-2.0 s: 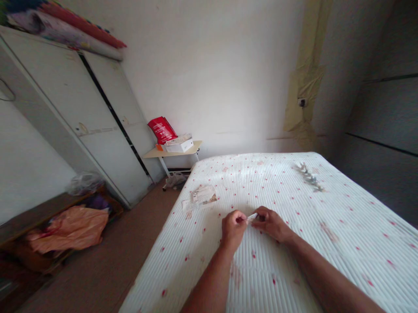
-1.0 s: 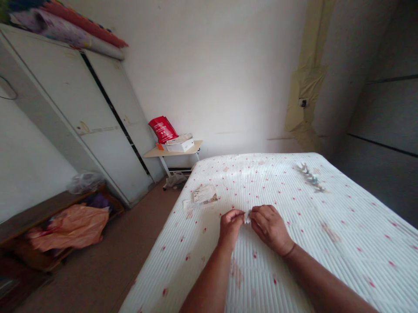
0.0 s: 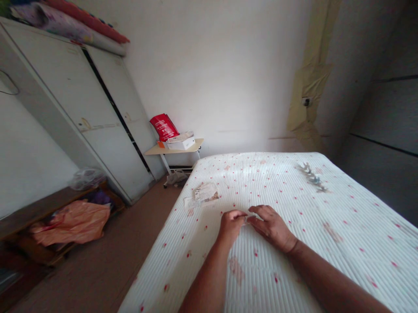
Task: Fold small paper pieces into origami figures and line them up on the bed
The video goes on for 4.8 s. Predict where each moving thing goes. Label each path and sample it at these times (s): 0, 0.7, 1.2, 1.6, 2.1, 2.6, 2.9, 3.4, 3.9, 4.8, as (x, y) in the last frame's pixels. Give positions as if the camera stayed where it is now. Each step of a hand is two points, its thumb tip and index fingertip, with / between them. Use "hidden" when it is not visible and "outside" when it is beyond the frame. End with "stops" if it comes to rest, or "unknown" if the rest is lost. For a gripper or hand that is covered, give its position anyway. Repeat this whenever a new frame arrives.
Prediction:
left hand: (246, 218)/(250, 216) (241, 229)/(245, 229) (239, 224)/(242, 229) (239, 223)/(241, 226) (238, 222)/(239, 224) (238, 224)/(244, 223) (239, 225)/(244, 225) (241, 226)/(244, 226) (243, 225)/(244, 224) (247, 225)/(247, 223)
right hand: (252, 222)/(248, 221) (250, 226)/(249, 230) (252, 220)/(250, 227) (252, 220)/(251, 223) (251, 220)/(251, 223) (252, 221)/(252, 221) (257, 219)/(255, 220) (253, 221)/(254, 219) (253, 223)/(248, 224) (253, 218)/(251, 220)

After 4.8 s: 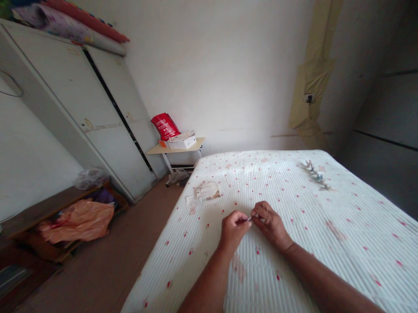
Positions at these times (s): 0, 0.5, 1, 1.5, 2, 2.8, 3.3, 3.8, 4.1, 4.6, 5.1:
left hand: (249, 223)/(248, 222) (249, 222)/(246, 219) (249, 223)/(246, 220) (248, 219)/(250, 219) (246, 218)/(248, 218) (249, 220)/(249, 222) (250, 222)/(250, 224) (251, 226)/(253, 225) (250, 224)/(253, 224) (247, 218)/(248, 224) (243, 214)/(247, 222)

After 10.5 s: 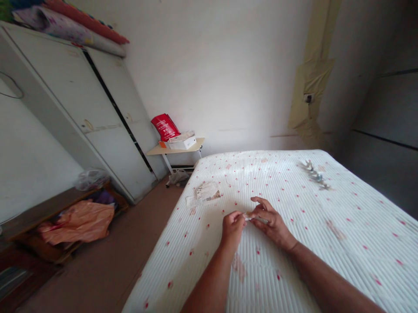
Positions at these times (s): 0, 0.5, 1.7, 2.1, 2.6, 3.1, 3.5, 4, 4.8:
small folded white paper: (247, 217) (246, 216) (251, 217) (255, 219) stops
left hand: (245, 216)/(247, 220) (245, 214)/(247, 219) (249, 217)/(248, 222) (249, 219)/(252, 221) (251, 223)/(256, 223) (252, 223)/(255, 224) (250, 224)/(255, 225) stops
right hand: (254, 219)/(249, 219) (253, 219)/(250, 221) (255, 214)/(255, 211) (260, 217)/(259, 218) (263, 219)/(259, 223) (261, 221)/(259, 225) (261, 220)/(259, 225) (261, 217)/(261, 223) (260, 218)/(260, 220)

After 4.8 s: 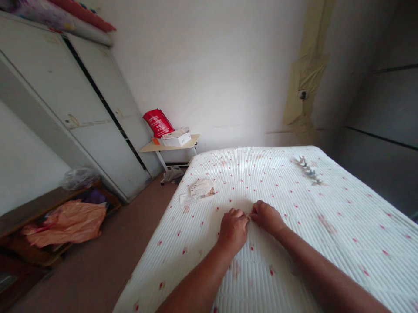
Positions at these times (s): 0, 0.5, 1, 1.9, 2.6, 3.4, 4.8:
left hand: (246, 222)/(249, 224) (248, 224)/(252, 222) (247, 224)/(252, 221) (246, 224)/(254, 219) (253, 226)/(250, 221) (241, 223)/(247, 224) (243, 223)/(245, 224)
right hand: (254, 215)/(255, 216) (254, 215)/(254, 215) (259, 215)/(255, 215) (259, 213)/(251, 210) (260, 218)/(253, 222) (252, 222)/(249, 225) (253, 220)/(248, 224)

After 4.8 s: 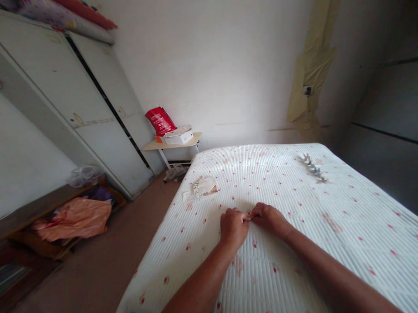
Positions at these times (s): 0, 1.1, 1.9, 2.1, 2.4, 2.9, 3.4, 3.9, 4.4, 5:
left hand: (246, 220)/(248, 221) (245, 218)/(245, 219) (244, 218)/(244, 216) (244, 219)/(244, 216) (245, 219)/(244, 216) (245, 219)/(244, 217) (245, 217)/(244, 214) (244, 218)/(244, 217) (246, 216)/(245, 211) (248, 215)/(248, 216)

